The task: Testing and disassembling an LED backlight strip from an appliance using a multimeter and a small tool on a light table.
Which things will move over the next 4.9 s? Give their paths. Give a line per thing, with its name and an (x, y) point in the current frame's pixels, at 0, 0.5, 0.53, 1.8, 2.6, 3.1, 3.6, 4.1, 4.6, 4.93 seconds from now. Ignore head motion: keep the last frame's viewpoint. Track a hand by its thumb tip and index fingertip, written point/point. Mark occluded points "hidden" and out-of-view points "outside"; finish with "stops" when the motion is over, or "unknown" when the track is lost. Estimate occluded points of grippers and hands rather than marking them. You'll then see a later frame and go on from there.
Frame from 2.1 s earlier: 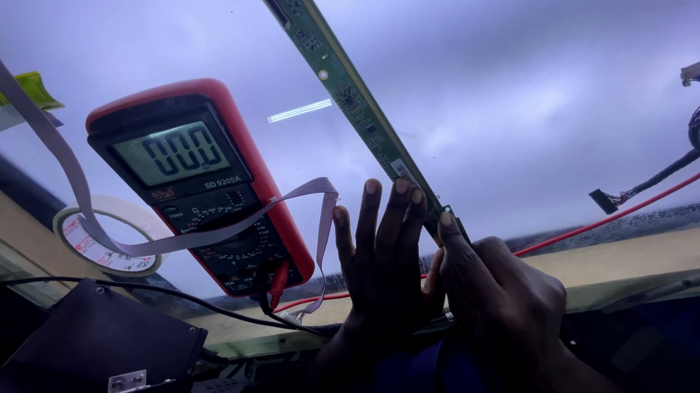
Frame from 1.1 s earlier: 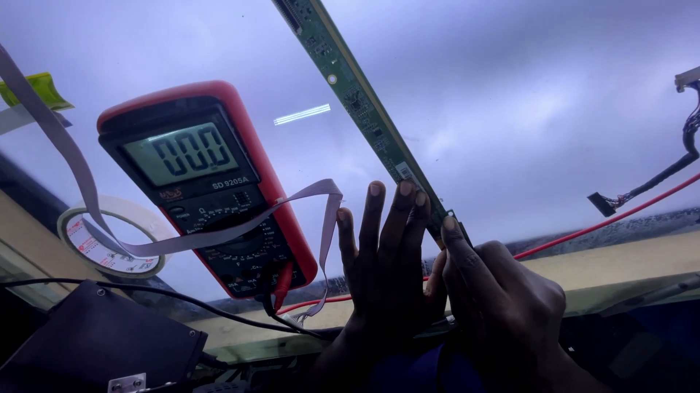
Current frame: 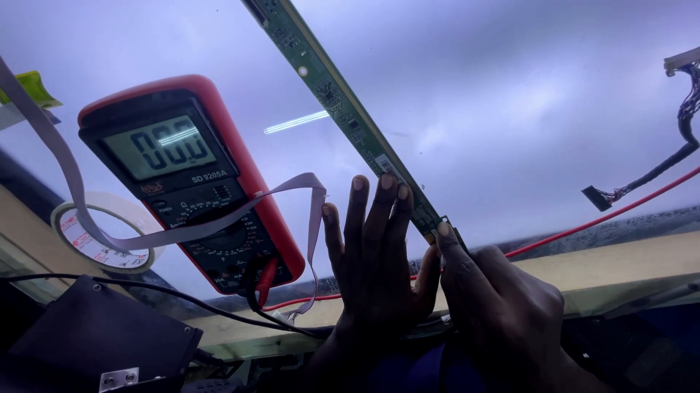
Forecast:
small green circuit board piece: (451, 230) (451, 230) (451, 232) (443, 233) (436, 223) (434, 223) (434, 217) (432, 210) (434, 208) (478, 217)
right hand: (452, 257)/(445, 226) (454, 255)/(445, 228) (454, 253)/(445, 227) (441, 251)/(436, 226) (436, 250)/(429, 223) (430, 246)/(423, 219) (429, 237)/(424, 213) (429, 243)/(424, 210) (433, 240)/(429, 207) (480, 238)/(473, 220)

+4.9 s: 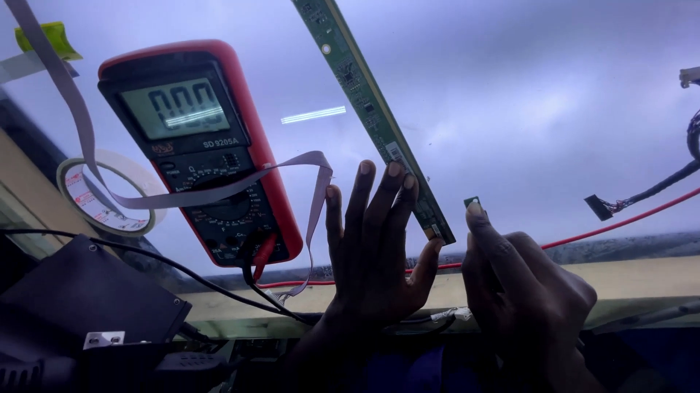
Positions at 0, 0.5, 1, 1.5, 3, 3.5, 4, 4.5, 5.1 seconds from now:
small green circuit board piece: (476, 209) (459, 238) (449, 236) (439, 228) (439, 231) (438, 224) (441, 231) (435, 223) (435, 219)
right hand: (475, 230)/(471, 211) (466, 255)/(456, 237) (456, 250)/(442, 236) (446, 242)/(431, 228) (445, 243)/(431, 230) (440, 243)/(430, 226) (445, 245)/(431, 227) (435, 240)/(428, 220) (434, 240)/(426, 216)

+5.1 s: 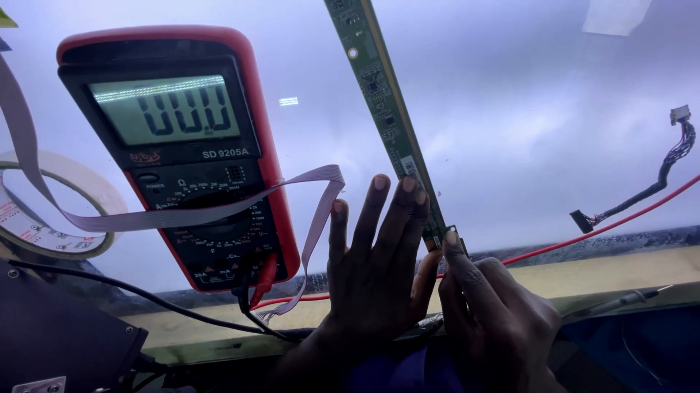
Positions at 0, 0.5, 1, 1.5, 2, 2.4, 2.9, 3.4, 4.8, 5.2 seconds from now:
small green circuit board piece: (456, 239) (455, 233) (451, 222) (448, 215) (450, 218) (451, 216) (454, 224) (464, 228) (472, 245) (468, 243)
right hand: (453, 259)/(448, 235) (451, 254)/(447, 230) (453, 245)/(443, 223) (447, 241)/(439, 221) (449, 243)/(443, 219) (450, 244)/(443, 221) (449, 246)/(446, 221) (461, 254)/(460, 225) (466, 261)/(469, 238) (464, 262)/(464, 238)

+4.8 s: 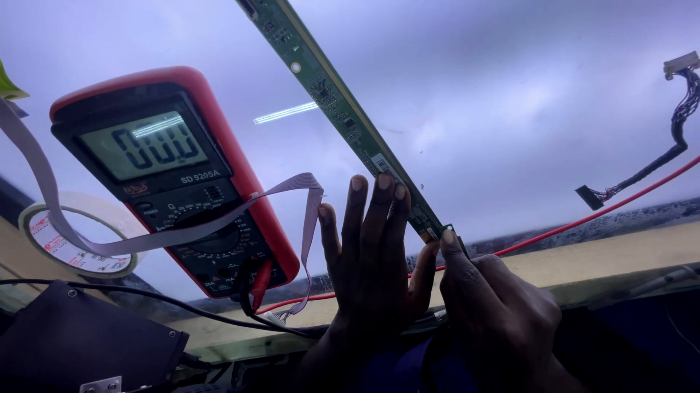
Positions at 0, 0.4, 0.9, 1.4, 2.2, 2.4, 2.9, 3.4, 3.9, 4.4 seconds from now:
small green circuit board piece: (454, 238) (451, 236) (447, 235) (442, 229) (434, 217) (433, 223) (428, 216) (428, 216) (442, 218) (471, 246)
left hand: (436, 239)/(400, 193) (433, 238)/(400, 193) (432, 237)/(401, 192) (431, 237)/(399, 193) (427, 236)/(399, 192) (425, 237)/(398, 192) (421, 238)/(400, 193) (420, 238)/(399, 193) (433, 240)/(401, 194) (446, 243)/(404, 193)
right hand: (451, 254)/(448, 231) (449, 256)/(444, 231) (444, 253)/(439, 227) (438, 249)/(434, 224) (432, 244)/(427, 216) (432, 241)/(425, 215) (424, 237)/(418, 211) (427, 236)/(418, 212) (443, 243)/(434, 215) (475, 271)/(464, 244)

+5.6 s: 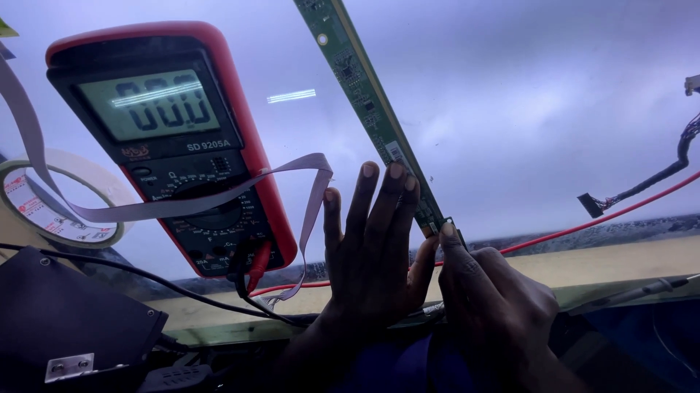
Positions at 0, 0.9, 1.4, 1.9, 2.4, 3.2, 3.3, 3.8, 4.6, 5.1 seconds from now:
right hand: (452, 248)/(447, 227) (457, 249)/(451, 233) (456, 254)/(447, 232) (456, 256)/(449, 230) (452, 252)/(445, 231) (452, 252)/(446, 228) (452, 254)/(447, 231) (458, 262)/(457, 225) (447, 249)/(447, 216) (442, 243)/(439, 215)

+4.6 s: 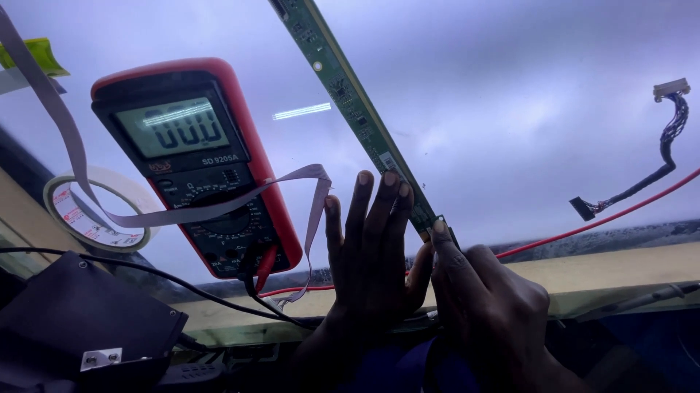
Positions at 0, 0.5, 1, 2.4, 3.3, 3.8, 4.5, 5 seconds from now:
small green circuit board piece: (444, 228) (437, 223) (435, 215) (490, 192) (476, 263) (482, 279) (440, 239) (432, 236)
right hand: (440, 250)/(438, 219) (434, 245)/(430, 218) (433, 241)/(427, 210) (492, 208)/(483, 199) (492, 290)/(455, 252) (483, 301)/(479, 269) (446, 251)/(432, 244) (436, 246)/(425, 238)

